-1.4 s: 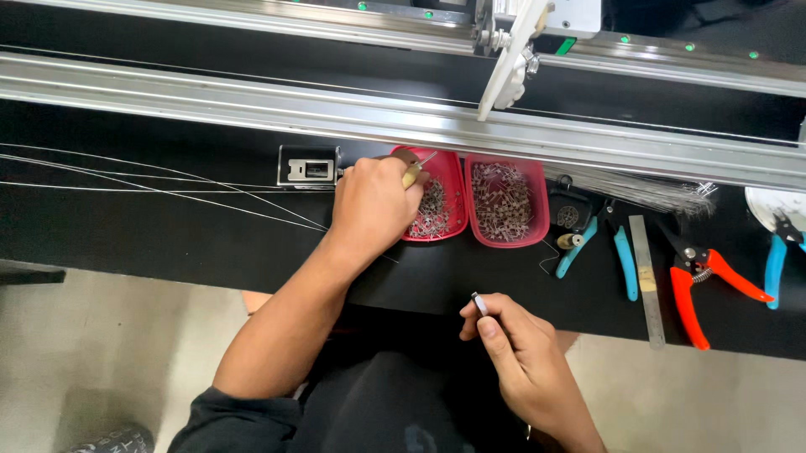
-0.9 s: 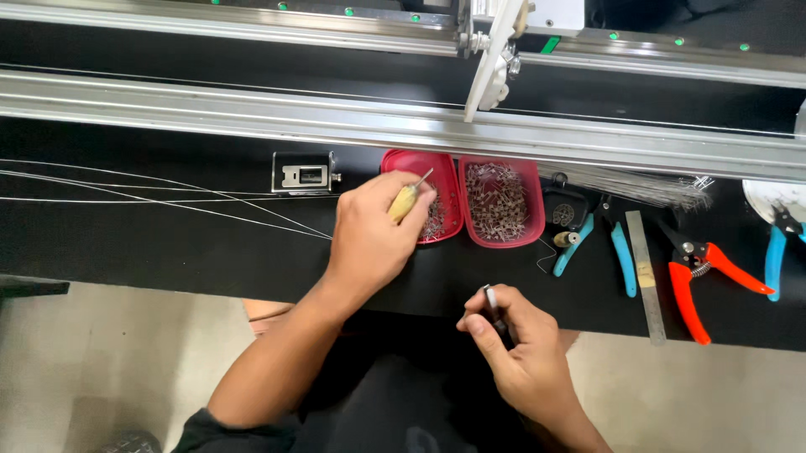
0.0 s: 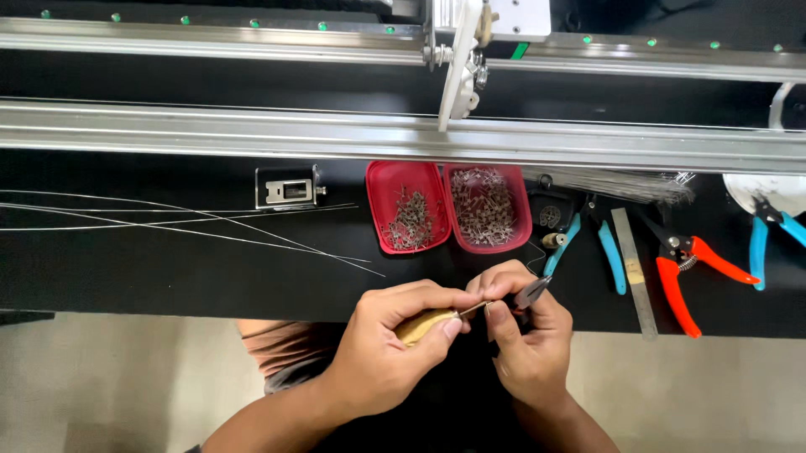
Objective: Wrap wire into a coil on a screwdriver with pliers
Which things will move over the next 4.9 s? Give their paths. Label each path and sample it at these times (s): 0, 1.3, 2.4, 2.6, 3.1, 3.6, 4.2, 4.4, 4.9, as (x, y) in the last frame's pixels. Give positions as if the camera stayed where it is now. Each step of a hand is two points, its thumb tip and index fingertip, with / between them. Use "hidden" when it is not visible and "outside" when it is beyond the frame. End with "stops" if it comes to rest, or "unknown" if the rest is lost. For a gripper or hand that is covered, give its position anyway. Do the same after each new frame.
wooden-handled screwdriver: (436, 322) (413, 306) (411, 308) (411, 312) (413, 315) (415, 307) (384, 193) (393, 196) (379, 217)
dark flat-nose pliers: (523, 302) (465, 308) (446, 306) (450, 309) (447, 309) (465, 310) (487, 311) (480, 314) (499, 310)
small wire coil: (487, 305) (447, 289) (437, 290) (441, 295) (441, 301) (443, 298) hidden hidden hidden
left hand: (458, 324)/(480, 300) (433, 303)/(446, 286) (424, 304)/(435, 290) (429, 308)/(439, 295) (429, 314)/(437, 298) (432, 313)/(445, 298) (384, 200)/(380, 201) (388, 203)/(382, 205) (398, 212)/(395, 208)
right hand: (494, 303)/(487, 297) (468, 317)/(450, 291) (451, 316)/(435, 301) (453, 317)/(440, 315) (454, 319)/(442, 327) (477, 314)/(459, 330) (491, 321)/(471, 329) (484, 324)/(465, 332) (467, 315)/(465, 314)

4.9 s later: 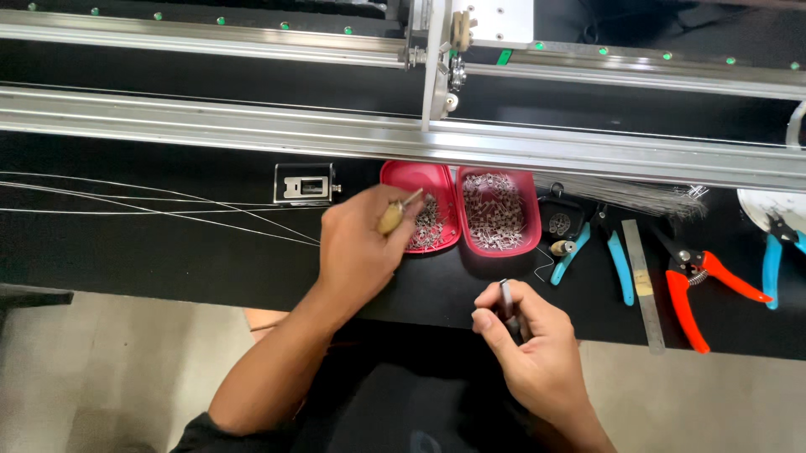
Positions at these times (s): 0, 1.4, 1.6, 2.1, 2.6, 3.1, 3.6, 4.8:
wooden-handled screwdriver: (395, 214) (425, 305) (441, 303) (426, 310) (429, 313) (428, 310) (442, 282) (441, 305)
dark flat-nose pliers: (510, 310) (474, 309) (473, 310) (465, 314) (470, 313) (470, 314) (509, 319) (531, 326)
small wire coil: hidden (461, 293) (462, 297) (455, 296) (461, 303) (459, 302) (465, 274) hidden
left hand: (414, 210)/(411, 206) (442, 303)/(457, 289) (440, 301)/(453, 288) (438, 303)/(446, 292) (447, 313)/(454, 297) (445, 311)/(456, 298) (458, 281)/(471, 266) (476, 319)/(476, 295)
right hand: (478, 313)/(476, 312) (477, 318)/(462, 303) (478, 319)/(462, 313) (469, 323)/(455, 309) (475, 323)/(463, 327) (475, 320)/(460, 328) (513, 321)/(488, 327) (495, 307)/(494, 305)

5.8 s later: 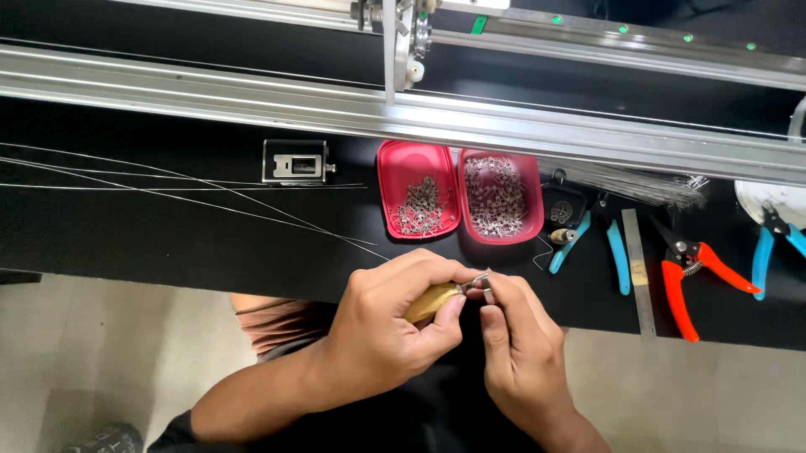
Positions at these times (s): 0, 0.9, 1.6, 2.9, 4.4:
wooden-handled screwdriver: (440, 297) (434, 298) (440, 301) (442, 291) (419, 260)
dark flat-nose pliers: (489, 297) (479, 300) (473, 300) (476, 297) (523, 305)
left hand: (458, 296)/(472, 277) (452, 295)/(460, 280) (456, 303)/(465, 286) (460, 293)/(469, 275) (460, 261)/(459, 266)
right hand: (490, 308)/(478, 280) (485, 309)/(464, 292) (481, 311)/(465, 316) (483, 309)/(464, 309) (478, 288)/(486, 278)

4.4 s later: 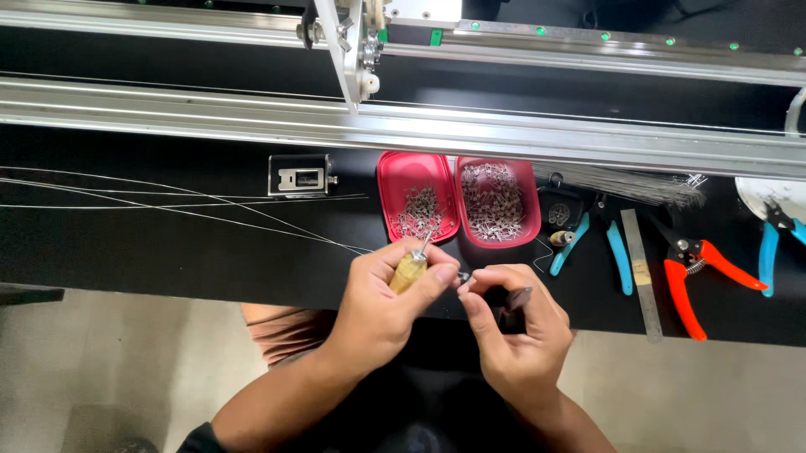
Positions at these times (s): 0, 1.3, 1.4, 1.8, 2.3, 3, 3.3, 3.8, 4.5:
wooden-handled screwdriver: (411, 266) (436, 311) (427, 307) (425, 310) (444, 308) (431, 317) (425, 315) (423, 309) (429, 308)
dark flat-nose pliers: (514, 306) (510, 292) (502, 301) (478, 304) (475, 307) (463, 312) (474, 310) (476, 311) (466, 303)
small wire coil: (462, 278) (482, 289) (469, 284) (463, 289) (465, 294) (457, 301) (458, 298) stops
left hand: (450, 265)/(449, 270) (459, 312)/(476, 291) (444, 304)/(460, 282) (440, 308)/(453, 285) (439, 306)/(457, 293) (444, 312)/(453, 300) (441, 314)/(450, 300) (439, 306)/(447, 291) (444, 309)/(453, 295)
right hand: (469, 291)/(477, 281) (503, 314)/(490, 272) (482, 333)/(479, 270) (481, 315)/(463, 290) (481, 317)/(460, 315) (469, 322)/(457, 317) (480, 316)/(458, 314) (478, 319)/(456, 321) (470, 315)/(455, 318)

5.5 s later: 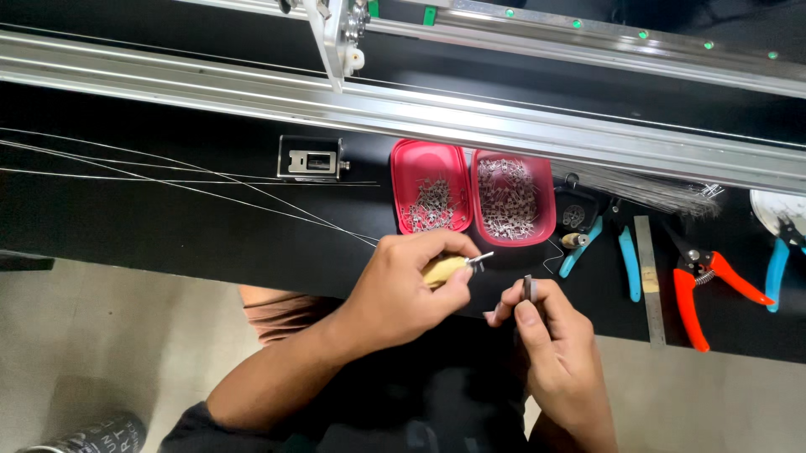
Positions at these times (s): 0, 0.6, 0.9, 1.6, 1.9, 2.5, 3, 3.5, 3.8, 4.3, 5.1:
wooden-handled screwdriver: (452, 268) (422, 178) (416, 210) (450, 288) (467, 311) (453, 300) (453, 301) (449, 298) (454, 300) (459, 302) (452, 297)
dark flat-nose pliers: (529, 294) (521, 310) (536, 308) (546, 319) (567, 305) (534, 287) (494, 298) (496, 301) (483, 297) (488, 300) (509, 305)
small wire coil: hidden hidden hidden (497, 296) (525, 300) (495, 285) (489, 285) (481, 281) (477, 284) (485, 292) (483, 290)
left hand: (466, 272)/(480, 257) (421, 186)/(405, 189) (445, 211)/(443, 213) (491, 294)/(489, 298) (489, 313)/(515, 288) (473, 301)/(491, 283) (469, 299)/(483, 286) (464, 297)/(473, 282) (467, 296)/(475, 281) (472, 305)/(480, 288) (468, 302)/(479, 292)
right hand: (524, 303)/(501, 306) (497, 314)/(493, 310) (496, 292)/(499, 297) (506, 301)/(504, 292) (537, 295)/(524, 289) (508, 306)/(522, 264) (500, 312)/(481, 290) (497, 308)/(474, 296) (489, 311)/(474, 298) (495, 310)/(482, 324) (513, 313)/(484, 319)

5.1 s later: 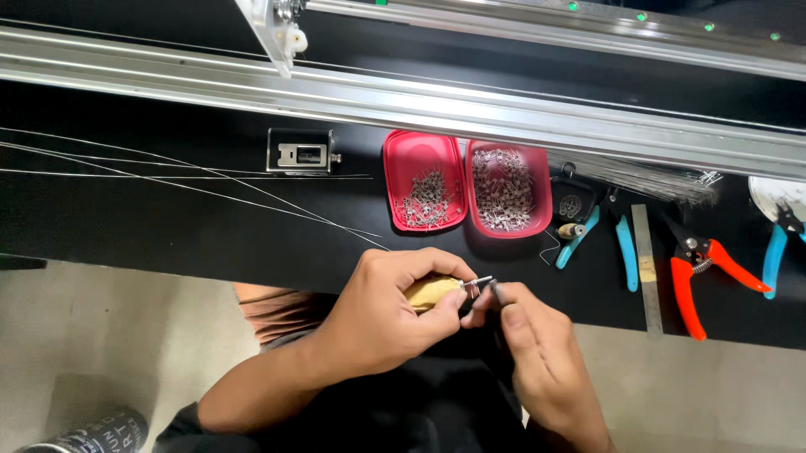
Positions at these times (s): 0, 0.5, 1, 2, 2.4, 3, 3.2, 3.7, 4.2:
wooden-handled screwdriver: (442, 292) (445, 297) (473, 245) (472, 325) (472, 322) (427, 175) (418, 162) (420, 182) (398, 179)
dark flat-nose pliers: (501, 299) (540, 302) (525, 300) (560, 335) (558, 332) (564, 309) (549, 307) (545, 306) (538, 304)
small wire coil: (474, 284) (481, 299) (501, 244) (504, 331) (504, 328) hidden hidden hidden hidden
left hand: (458, 297)/(470, 287) (458, 307)/(478, 303) (479, 260)/(497, 248) (480, 340)/(506, 319) (481, 334)/(505, 316) (440, 188)/(449, 157) (424, 171)/(403, 178) (424, 189)/(402, 191) (416, 178)/(410, 176)
right hand: (505, 307)/(477, 313) (519, 322)/(508, 286) (505, 322)/(496, 284) (506, 331)/(517, 322) (504, 327)/(515, 318) (532, 313)/(523, 299) (520, 314)/(510, 300) (517, 314)/(507, 302) (505, 312)/(495, 300)

